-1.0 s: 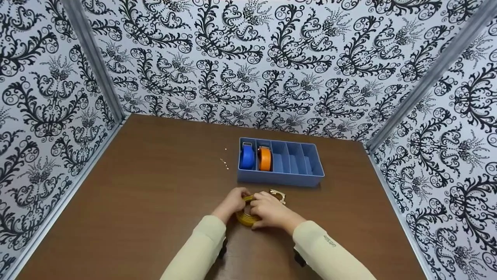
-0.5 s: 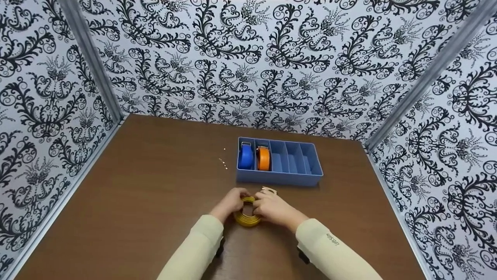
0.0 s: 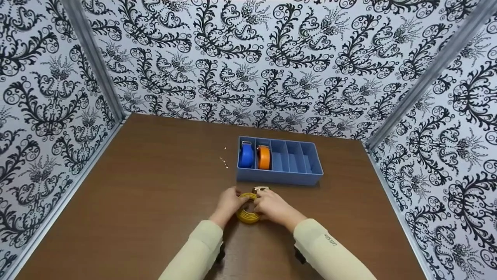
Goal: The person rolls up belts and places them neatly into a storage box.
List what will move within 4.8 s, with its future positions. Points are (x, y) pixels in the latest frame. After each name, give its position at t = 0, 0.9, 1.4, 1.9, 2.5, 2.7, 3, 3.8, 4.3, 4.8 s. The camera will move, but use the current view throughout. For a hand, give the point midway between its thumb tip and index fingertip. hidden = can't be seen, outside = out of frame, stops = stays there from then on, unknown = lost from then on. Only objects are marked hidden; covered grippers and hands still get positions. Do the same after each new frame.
yellow belt: (249, 208) (250, 207) (249, 208) (247, 207) (248, 207) (248, 207) (248, 211) (254, 191) (266, 182) (274, 174)
left hand: (246, 199) (243, 200) (244, 201) (245, 201) (246, 205) (244, 208) (243, 215) (252, 205) (264, 198) (275, 191)
right hand: (258, 219) (256, 218) (256, 216) (257, 218) (256, 218) (257, 218) (258, 219) (264, 200) (266, 193) (275, 186)

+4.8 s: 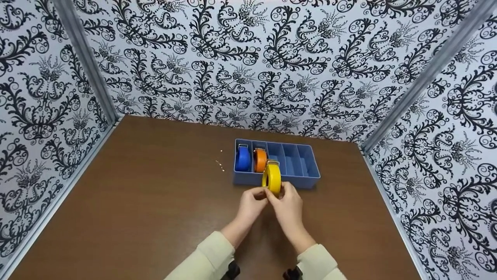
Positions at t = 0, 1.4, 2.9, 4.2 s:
yellow belt: (272, 178) (279, 155) (275, 157) (277, 159)
left hand: (273, 195) (251, 165) unknown
right hand: (273, 190) (280, 166) (276, 168) unknown

